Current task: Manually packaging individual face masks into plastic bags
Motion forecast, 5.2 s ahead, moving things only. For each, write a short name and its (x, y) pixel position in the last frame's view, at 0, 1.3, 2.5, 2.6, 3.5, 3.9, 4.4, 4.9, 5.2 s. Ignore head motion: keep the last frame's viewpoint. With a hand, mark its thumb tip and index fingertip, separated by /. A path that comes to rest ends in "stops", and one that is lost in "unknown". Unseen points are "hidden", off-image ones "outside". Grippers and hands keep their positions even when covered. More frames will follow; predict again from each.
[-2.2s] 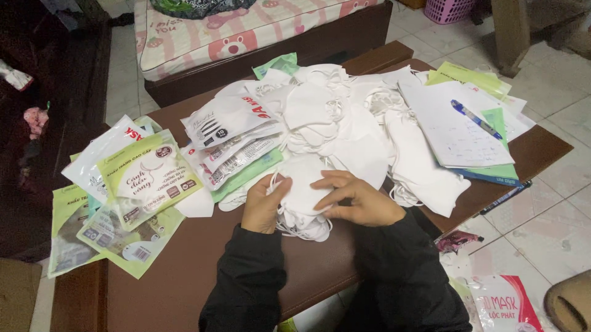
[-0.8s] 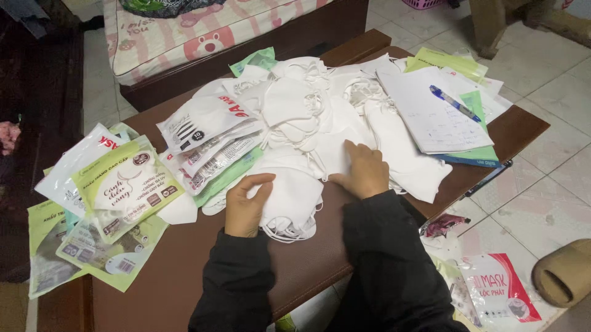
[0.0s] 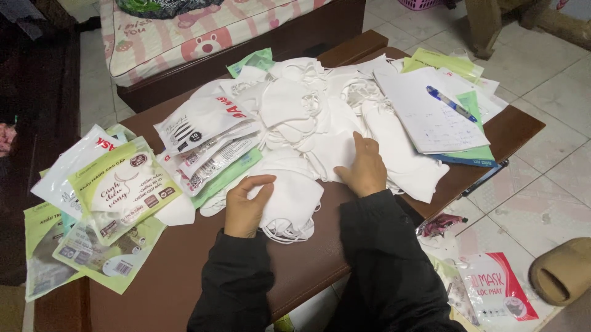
stack of white face masks: (287, 198) (288, 208) (272, 192) (271, 191) (283, 194) (282, 194) (272, 192) (276, 196) (277, 195)
small stack of white face masks: hidden hidden (320, 169) (319, 169) (312, 175) (317, 171) (332, 164) stops
left hand: (273, 187)/(273, 179) (282, 191)/(276, 185) (256, 186)/(229, 157) (254, 184)/(241, 164) (267, 176)/(267, 177) (267, 176)/(265, 176) (256, 176)/(254, 174) (257, 186)/(254, 187) (260, 180)/(257, 179)
right hand: (337, 169)/(356, 135) (308, 159)/(307, 150) (344, 155)/(348, 130) (347, 155)/(351, 133) (328, 162)/(343, 139) (334, 161)/(345, 146) (355, 130)/(350, 130) (302, 159)/(299, 153) (330, 164)/(345, 137)

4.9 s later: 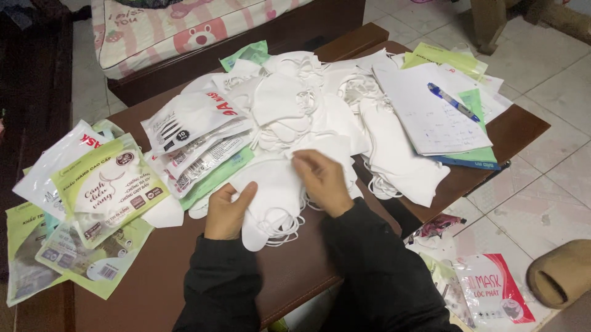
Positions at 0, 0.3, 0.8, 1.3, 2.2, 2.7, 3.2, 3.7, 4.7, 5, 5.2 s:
stack of white face masks: (268, 198) (268, 198) (269, 198) (266, 193) (267, 197) (270, 201) (276, 207) (278, 207) (277, 206) (279, 206) (276, 202)
white face mask: hidden hidden (324, 161) (323, 153) (312, 157) (304, 165) (299, 169) (297, 174) (304, 164) (301, 168) (311, 161)
left hand: (248, 188)/(245, 188) (251, 183)/(248, 181) (253, 184)/(249, 182) (250, 180)/(246, 176) (252, 179)/(253, 170) (256, 177)/(257, 165) (253, 169)/(272, 163) (249, 172)/(270, 167) (256, 175)/(265, 164) (258, 180)/(262, 174) (250, 178)/(256, 173)
right hand: (294, 161)/(292, 155) (325, 166)/(341, 138) (328, 163)/(342, 136) (339, 142)/(349, 135) (334, 140)/(332, 138) (327, 145)/(325, 142) (321, 148)/(319, 145) (317, 155)/(317, 149) (325, 145)/(325, 140) (322, 147)/(321, 145) (336, 140)/(333, 138)

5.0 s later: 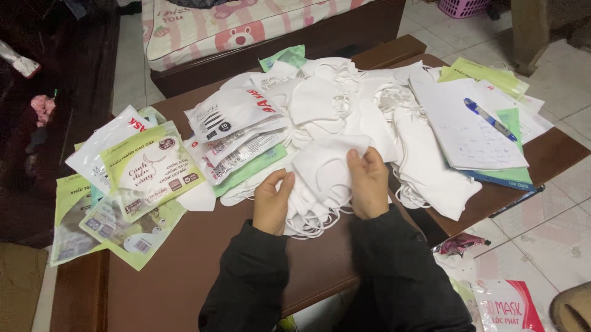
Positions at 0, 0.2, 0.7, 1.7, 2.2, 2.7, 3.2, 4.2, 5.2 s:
stack of white face masks: (305, 203) (303, 198) (301, 191) (300, 183) (299, 184) (300, 196) (306, 195) (311, 188) (290, 182)
white face mask: (331, 168) (341, 162) (350, 156) (302, 169) hidden hidden hidden hidden hidden
white face mask: hidden hidden hidden (353, 164) (356, 164) (333, 167) (320, 182) (314, 182) (290, 174)
left hand: (287, 175)/(291, 170) (280, 173)/(286, 169) (283, 175)/(274, 162) (276, 174)/(273, 162) (273, 175)/(273, 164) (290, 173)/(294, 165) (284, 171)/(290, 170) (304, 184)/(285, 157) (264, 168)/(270, 163)
right hand: (354, 150)/(352, 148) (369, 144)/(365, 142) (378, 141)/(373, 141) (354, 172)/(373, 143) (377, 142)/(377, 136) (370, 147)/(373, 144) (347, 153)/(350, 150) (328, 161)/(340, 156) (353, 158)/(359, 153)

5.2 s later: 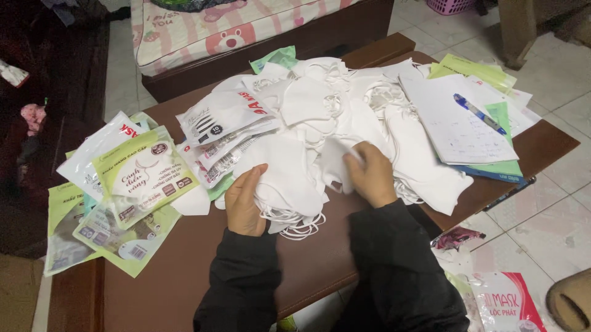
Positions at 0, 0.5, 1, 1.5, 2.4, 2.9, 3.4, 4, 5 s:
stack of white face masks: (284, 183) (302, 195) (254, 168) (267, 173) (297, 186) (302, 179) (300, 182) (305, 187) (291, 181)
small stack of white face masks: hidden hidden (298, 213) (353, 158) (359, 159) stops
white face mask: (338, 164) (306, 185) (256, 164) (269, 170) hidden hidden hidden hidden hidden
white face mask: hidden hidden hidden hidden hidden (358, 153) (363, 140) (308, 180) (291, 175)
left hand: (258, 170)/(264, 165) (308, 189)/(303, 177) (230, 164)/(232, 161) (246, 170)/(247, 168) (288, 173)/(284, 173) (296, 167)/(294, 166) (297, 176)/(292, 176) (290, 170)/(289, 161) (273, 168)/(279, 165)
right hand: (347, 157)/(352, 152) (308, 182)/(319, 155) (282, 209)/(301, 159) (357, 157)/(376, 130) (321, 162)/(325, 150) (365, 161)/(381, 139) (383, 137)/(392, 131) (314, 177)/(326, 155) (365, 145)/(369, 139)

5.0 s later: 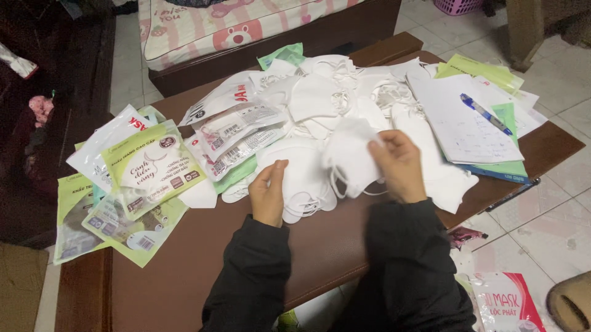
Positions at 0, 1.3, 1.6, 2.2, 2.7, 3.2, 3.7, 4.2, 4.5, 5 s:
stack of white face masks: (297, 177) (299, 177) (297, 176) (300, 179) (300, 179) (306, 186) (301, 176) (298, 178) (297, 176) (305, 178)
white face mask: (354, 157) (360, 151) (361, 152) (300, 172) (302, 172) hidden hidden hidden hidden hidden
white face mask: hidden hidden hidden (359, 156) (356, 157) (325, 183) (301, 170) (299, 171) (296, 171) hidden
white face mask: hidden hidden hidden hidden hidden hidden (361, 162) (354, 164) (352, 154) (310, 171)
left hand: (280, 163)/(285, 160) (283, 173)/(285, 161) (283, 168)/(282, 161) (286, 172)/(265, 147) (288, 175)/(291, 164) (299, 174)/(296, 168) (273, 167)/(268, 159) (279, 171)/(280, 160) (274, 165)/(273, 157) (304, 173)/(290, 160)
right hand: (371, 143)/(376, 137) (369, 144)/(386, 125) (367, 148)/(375, 141) (366, 151)/(379, 136) (372, 156)/(375, 146) (340, 165)/(338, 160) (375, 163)/(392, 143) (368, 157)/(382, 142) (376, 138)/(376, 134) (328, 159)/(329, 156)

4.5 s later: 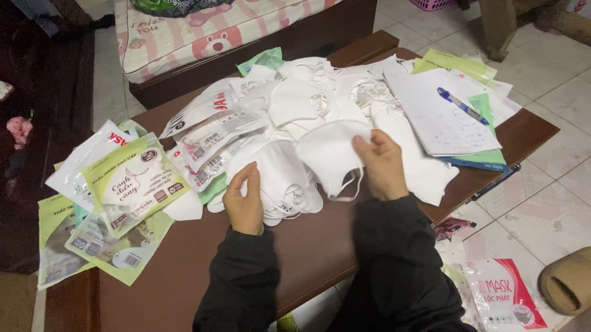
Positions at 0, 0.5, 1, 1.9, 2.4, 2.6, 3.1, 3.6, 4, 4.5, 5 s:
stack of white face masks: (280, 181) (288, 181) (241, 172) (271, 183) (279, 188) (277, 187) (286, 187) (287, 189) (287, 190) (289, 190) (294, 189)
small stack of white face masks: hidden hidden (289, 184) (333, 157) (347, 156) stops
white face mask: (332, 155) (293, 175) (242, 167) hidden hidden hidden hidden hidden hidden hidden hidden
white face mask: hidden hidden hidden (337, 152) (338, 152) (350, 148) (295, 181) (295, 185) (294, 183) hidden hidden
left hand: (256, 171)/(254, 164) (286, 177)/(272, 165) (234, 173)/(222, 166) (254, 177)/(254, 165) (266, 181)/(268, 170) (263, 181)/(264, 169) (287, 178)/(286, 173) (267, 174)/(269, 172) (269, 173)/(273, 172) (269, 175)/(271, 176) (280, 179)/(278, 174)
right hand: (354, 137)/(354, 133) (310, 161)/(311, 159) (283, 197)/(300, 153) (349, 153)/(362, 142) (336, 167)/(339, 158) (346, 151)/(349, 143) (292, 189)/(290, 180) (331, 174)/(340, 153) (335, 155)/(335, 152) (292, 191)/(295, 178) (337, 167)/(339, 164)

